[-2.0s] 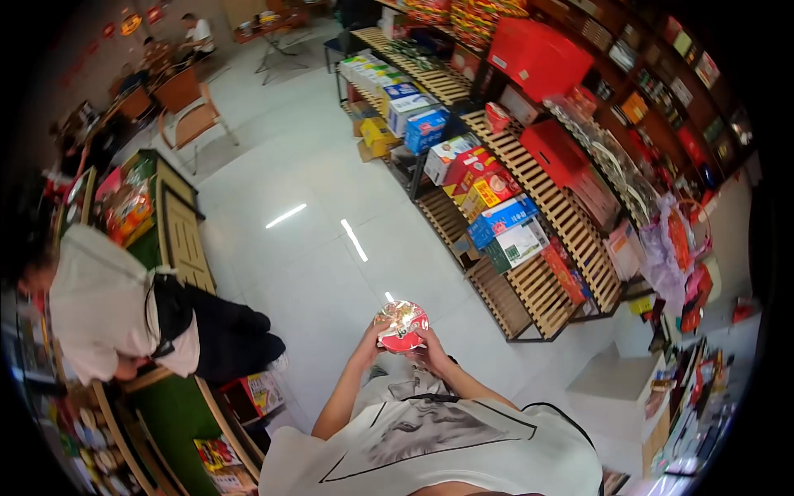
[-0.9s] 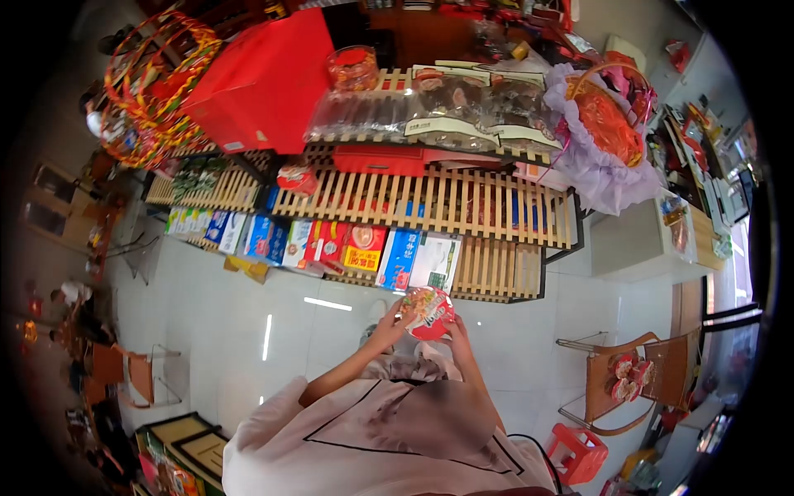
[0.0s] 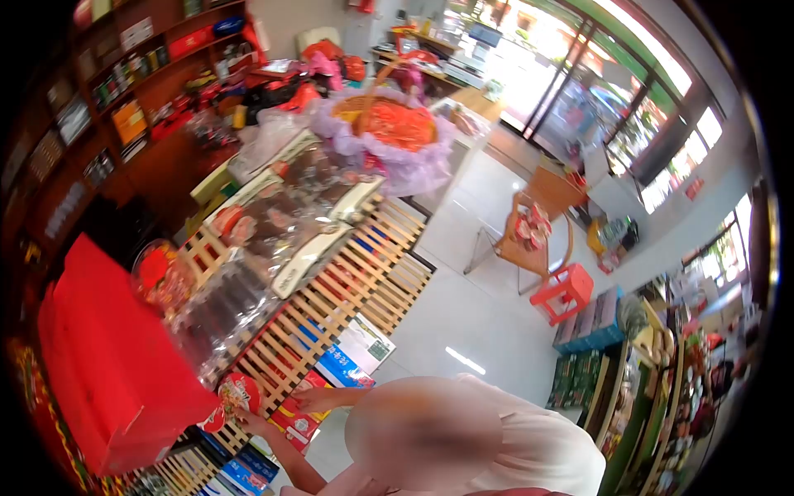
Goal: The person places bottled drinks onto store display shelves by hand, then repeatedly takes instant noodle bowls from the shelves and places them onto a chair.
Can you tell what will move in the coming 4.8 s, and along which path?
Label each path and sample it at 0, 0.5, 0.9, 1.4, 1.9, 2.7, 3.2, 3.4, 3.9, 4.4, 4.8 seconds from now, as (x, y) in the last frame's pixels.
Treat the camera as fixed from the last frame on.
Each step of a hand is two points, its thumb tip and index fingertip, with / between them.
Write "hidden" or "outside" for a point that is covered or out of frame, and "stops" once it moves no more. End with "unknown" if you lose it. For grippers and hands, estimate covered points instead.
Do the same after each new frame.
red instant noodle bowl: hidden (536, 215) (536, 215) (536, 215) (536, 215) (535, 214) (540, 216) (543, 229) (573, 313) (550, 329) (503, 303)
left hand: (234, 409)/(237, 413) (381, 352)/(377, 349) (543, 358)/(539, 355) (469, 315)/(459, 315) (517, 255)/(513, 259) (540, 213)/(531, 213) (547, 213)/(540, 206) (558, 223)/(547, 222) (584, 311)/(579, 323) (563, 329)/(554, 338) (521, 303)/(507, 318)
right hand: (303, 411)/(294, 394) (512, 401)/(507, 402) (524, 449)/(516, 451) (540, 367)/(535, 371) (559, 278)/(553, 284) (549, 212)/(546, 218) (547, 215)/(544, 217) (551, 226)/(546, 228) (583, 296)/(581, 296) (553, 314)/(553, 313) (518, 284)/(518, 285)

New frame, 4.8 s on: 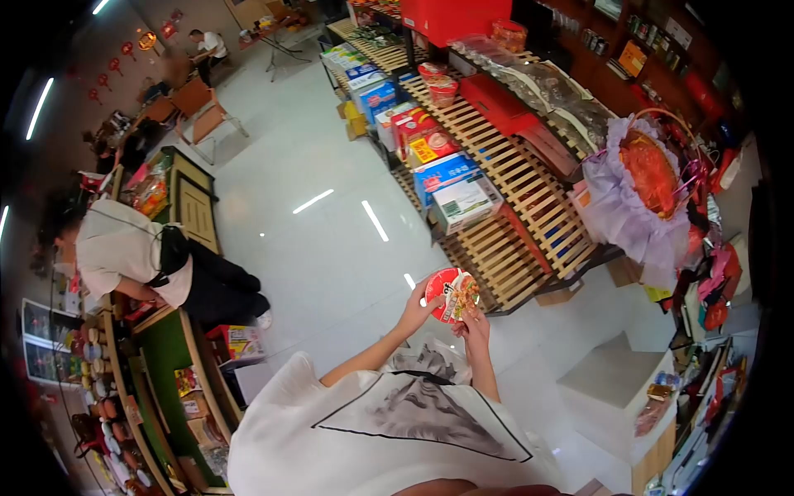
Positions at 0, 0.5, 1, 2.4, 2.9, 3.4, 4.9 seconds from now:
red instant noodle bowl: (452, 295) (466, 191) (453, 100) hidden hidden hidden hidden
left hand: (442, 299)/(434, 278) (457, 194)/(451, 180) (450, 110)/(440, 100) (456, 361)/(457, 361) (514, 380)/(511, 377) (518, 415)/(514, 411) (516, 467)/(523, 468)
right hand: (467, 312)/(465, 316) (477, 208)/(478, 211) (458, 111)/(463, 115) (371, 349)/(370, 343) (434, 405)/(434, 399) (484, 471)/(487, 465) (498, 468)/(495, 461)

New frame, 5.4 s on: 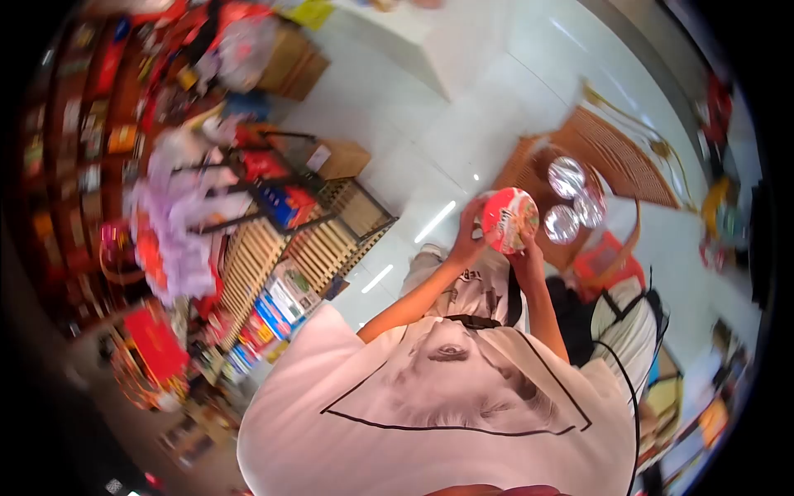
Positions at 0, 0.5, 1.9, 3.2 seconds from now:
red instant noodle bowl: (509, 219) (321, 373) (217, 322) hidden
left hand: (496, 233)/(483, 202) (308, 404)/(310, 376) (224, 332)/(231, 320) (463, 306)/(465, 299)
right hand: (528, 235)/(517, 228) (324, 378)/(325, 362) (279, 321)/(289, 311) (470, 370)/(467, 365)

